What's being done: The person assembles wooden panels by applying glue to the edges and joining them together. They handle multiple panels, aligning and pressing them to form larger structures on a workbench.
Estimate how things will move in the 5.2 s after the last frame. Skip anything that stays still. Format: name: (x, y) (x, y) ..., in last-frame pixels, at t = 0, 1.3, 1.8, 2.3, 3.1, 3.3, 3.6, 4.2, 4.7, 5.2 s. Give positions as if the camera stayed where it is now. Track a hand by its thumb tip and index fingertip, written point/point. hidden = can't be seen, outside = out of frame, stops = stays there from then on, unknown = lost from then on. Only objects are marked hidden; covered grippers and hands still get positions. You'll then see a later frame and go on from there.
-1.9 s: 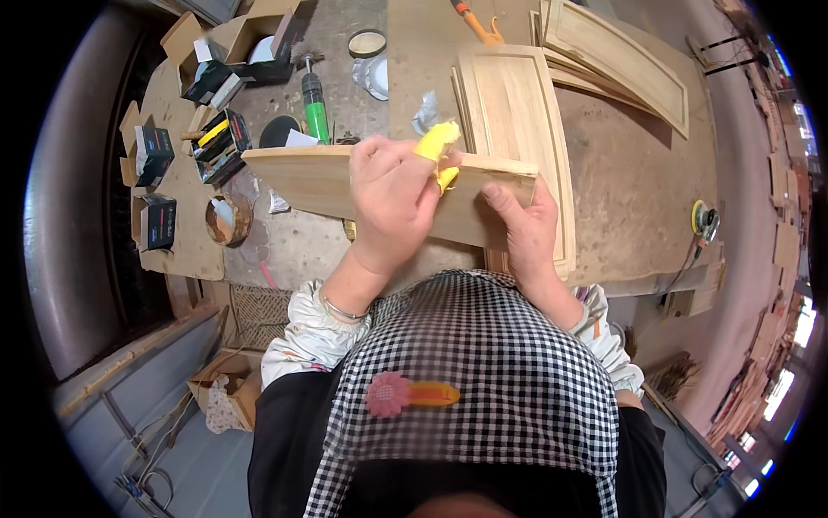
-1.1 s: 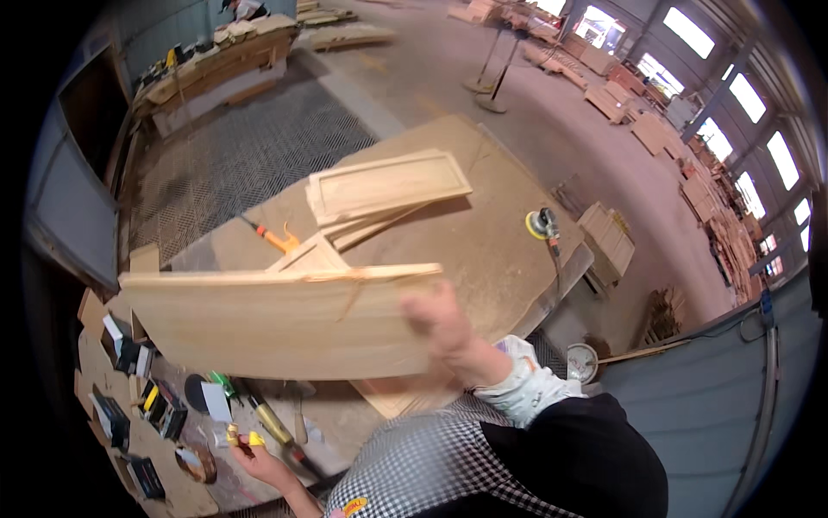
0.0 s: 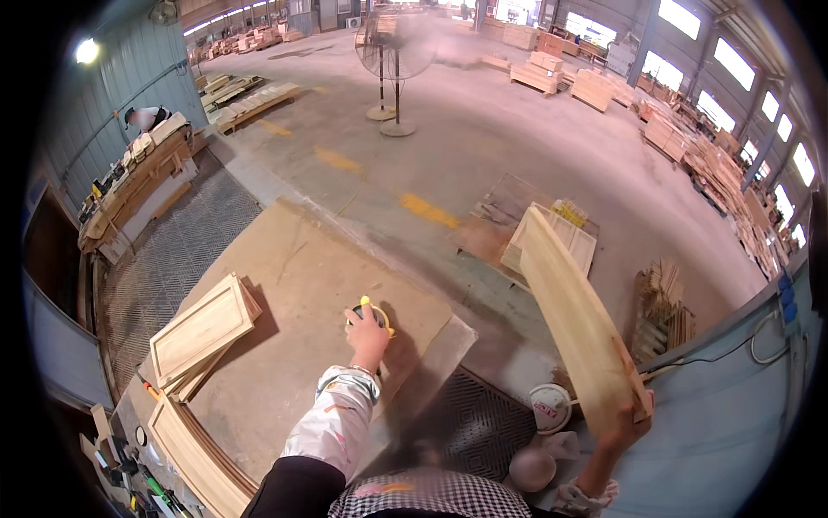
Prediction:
wooden door panel: (580, 317) (308, 392) (330, 402) (344, 409) (339, 416) (338, 415) (337, 415) (340, 411) (317, 408) (367, 413)
orbital sander with yellow pad: (369, 320) (369, 408) (366, 402) (348, 382) (364, 409) (375, 411) (388, 419) (385, 414) (380, 417) (318, 451)
left hand: (383, 331)/(364, 301) (362, 415)/(366, 378) (371, 412)/(353, 388) (342, 381)/(335, 351) (365, 417)/(352, 393) (379, 420)/(367, 396) (390, 430)/(380, 407) (385, 423)/(373, 400) (371, 416)/(380, 379) (323, 454)/(299, 428)
right hand: (624, 403)/(629, 397) (397, 419)/(397, 406) (401, 446)/(395, 419) (409, 447)/(403, 424) (412, 450)/(402, 423) (412, 450)/(402, 422) (412, 451)/(400, 422) (412, 445)/(405, 416) (407, 435)/(407, 415) (447, 414)/(440, 403)

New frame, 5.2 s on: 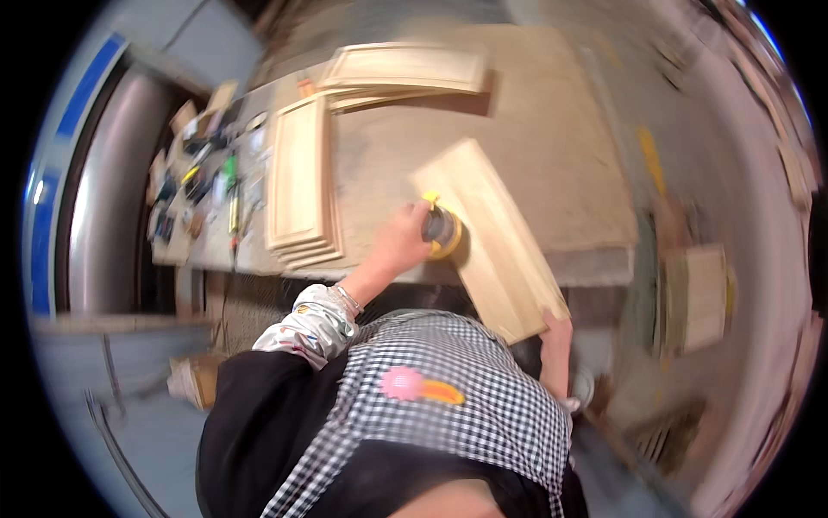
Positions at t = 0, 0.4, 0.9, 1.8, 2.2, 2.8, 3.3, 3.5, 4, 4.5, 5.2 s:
wooden door panel: (494, 243) (490, 240) (474, 247) (478, 206) (398, 188) stops
wooden door panel: (405, 67) (405, 67) (405, 67) (405, 67) (405, 67) (396, 72) (356, 75) (352, 84) (322, 104) (287, 175) (259, 183)
orbital sander with yellow pad: (440, 231) (280, 255) (213, 238) (212, 227) stops
left hand: (430, 240)/(434, 200) (289, 268)/(263, 245) (219, 246)/(201, 235) (282, 213)/(272, 198) (295, 219)/(281, 210) (290, 231)/(275, 224) (296, 150)/(303, 120) (260, 134)/(278, 86) (230, 175)/(223, 170) (237, 235)/(236, 229) (222, 244)/(219, 248)
right hand: (545, 309)/(547, 296) (560, 297)/(552, 287) (560, 324)/(564, 314) (574, 280)/(586, 276) (488, 166)/(506, 143) (416, 87)/(401, 76) (423, 89)/(393, 71) (421, 93)/(388, 77) (381, 118)/(353, 102) (324, 190)/(305, 180) (287, 189)/(271, 184)

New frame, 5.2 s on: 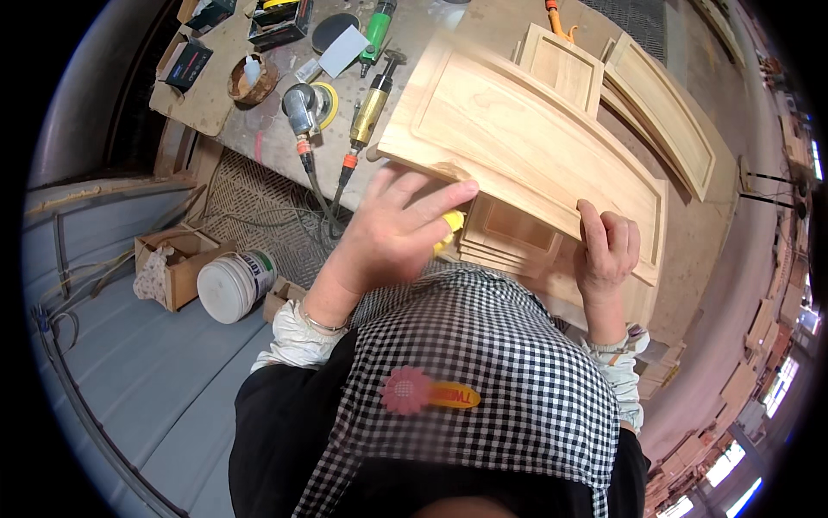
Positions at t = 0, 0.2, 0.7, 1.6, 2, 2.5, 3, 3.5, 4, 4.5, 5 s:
wooden door panel: (634, 285) (634, 285) (634, 285) (634, 285) (621, 249) (628, 256) (666, 281) (661, 234) (645, 223) (610, 238) (604, 235)
wooden door panel: (524, 145) (525, 139) (639, 126) (668, 114) stops
left hand: (436, 229)/(426, 233) (390, 191)/(394, 184) (445, 211)/(450, 202) (498, 223)/(502, 207) (496, 209)/(508, 198) (505, 200)/(511, 192) (513, 178)/(520, 162) (554, 175)/(547, 121) (539, 202)/(539, 144) (528, 214)/(528, 180) (523, 212)/(525, 179)
right hand: (588, 218)/(584, 203) (587, 215)/(582, 197) (662, 193)/(663, 172) (655, 237)/(682, 237) (611, 330)/(599, 333) (612, 320)/(602, 314) (649, 338)/(650, 329) (659, 328)/(658, 309) (659, 318)/(654, 299) (642, 302)/(635, 289) (635, 296)/(628, 286)

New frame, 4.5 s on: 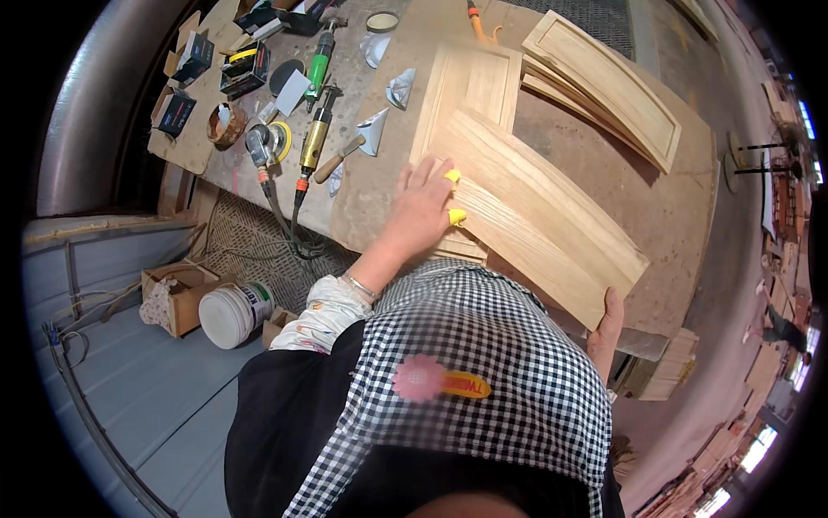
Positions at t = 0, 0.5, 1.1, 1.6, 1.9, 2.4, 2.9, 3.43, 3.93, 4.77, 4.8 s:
wooden door panel: (533, 214) (527, 214) (522, 212) (520, 211) (522, 214) (523, 212) (523, 207) (521, 212) (513, 214) (558, 254) (558, 254)
wooden-handled scraper: (338, 158) (338, 158) (345, 153) (377, 162) (426, 170) (426, 165) (427, 152) (443, 154) (415, 130) (367, 138) (368, 140)
left hand: (456, 208)/(449, 176) (450, 208)/(446, 176) (337, 166)/(336, 152) (380, 180)/(381, 161) (411, 190)/(419, 170) (408, 179)/(414, 168) (402, 150)/(420, 152) (414, 148)/(427, 152) (386, 137)/(398, 133) (367, 161)/(355, 128) (369, 163)/(356, 130)
right hand: (612, 287)/(606, 275) (604, 282)/(599, 274) (602, 281)/(593, 277) (602, 281)/(596, 275) (598, 279)/(593, 273) (598, 274)/(593, 270) (600, 270)/(595, 265) (601, 272)/(595, 267) (596, 272)/(591, 265) (613, 341)/(621, 333) (611, 342)/(619, 335)

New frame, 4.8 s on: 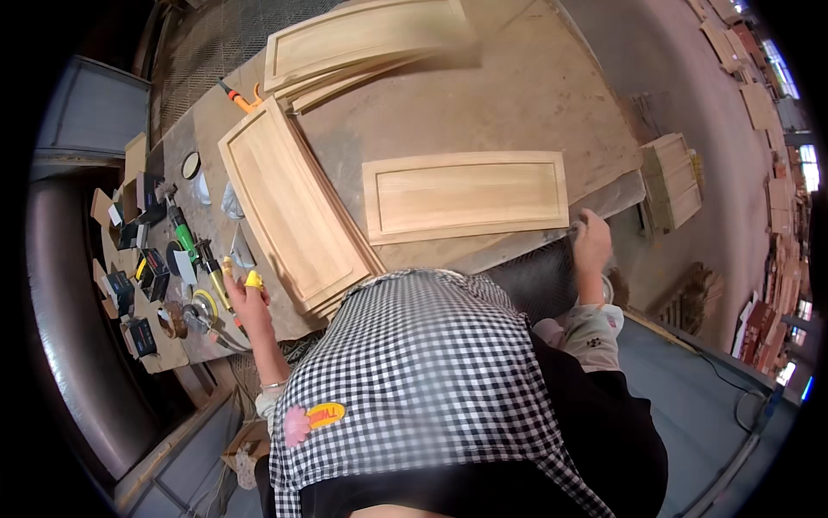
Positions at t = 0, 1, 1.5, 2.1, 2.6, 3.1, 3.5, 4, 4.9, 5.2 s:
wooden door panel: (466, 196) (475, 159) (380, 7) (355, 21) stops
wooden door panel: (290, 210) (290, 210) (290, 210) (290, 210) (321, 184) (301, 158) (307, 155) (337, 210) (350, 222) (348, 221)
wooden-handled scraper: (235, 267) (263, 264) (262, 285) (285, 282) (308, 279) (274, 300) (261, 295) (236, 274) (240, 297) (271, 260)
left hand: (252, 279)/(229, 264) (280, 261)/(266, 255) (264, 288)/(256, 294) (300, 284)/(283, 277) (322, 281)/(309, 268) (287, 300)/(272, 286) (275, 296)/(260, 284) (244, 266)/(245, 267) (251, 296)/(236, 280) (276, 280)/(272, 266)
right hand: (581, 226)/(584, 213) (495, 169)/(492, 160) (395, 20)/(387, 11) (391, 191)/(382, 162) (386, 184)/(406, 173) (374, 224)/(384, 262) (384, 230)/(401, 259) (432, 172)/(413, 194) (444, 209)/(440, 203) (437, 201)/(439, 194)

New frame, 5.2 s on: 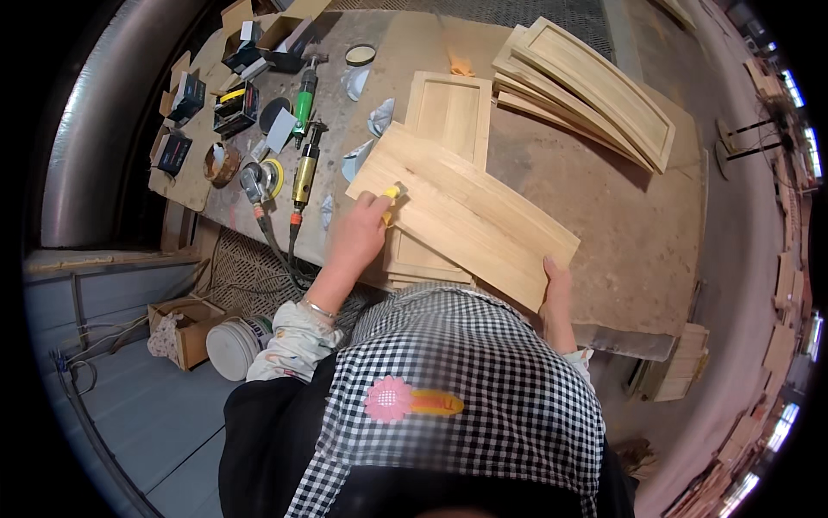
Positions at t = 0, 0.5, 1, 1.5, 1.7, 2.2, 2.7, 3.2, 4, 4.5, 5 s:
wooden door panel: (466, 218) (468, 217) (465, 218) (469, 220) (471, 219) (465, 217) (468, 220) (505, 198) (501, 189) (511, 179) (511, 172)
wooden-handled scraper: (392, 197) (403, 177) (402, 175) (402, 173) (411, 171) (370, 166) (330, 161) (366, 104) (373, 110) (498, 212) (377, 199)
left hand: (381, 217)/(388, 202) (389, 198)/(393, 192) (391, 190)/(396, 184) (383, 176)/(391, 176) (392, 171)/(398, 172) (345, 165)/(353, 164) (346, 170)/(349, 167) (389, 114)/(393, 113) (392, 121)/(389, 110) (476, 214)/(483, 207) (369, 209)/(369, 198)
right hand: (545, 258)/(543, 253) (545, 259)/(547, 252) (547, 255)/(547, 249) (547, 256)/(546, 250) (546, 256)/(546, 250) (549, 256)/(546, 253) (562, 278)/(558, 269) (609, 257)/(589, 250) (549, 236)/(561, 223) (562, 225)/(571, 215) (563, 219)/(570, 212)

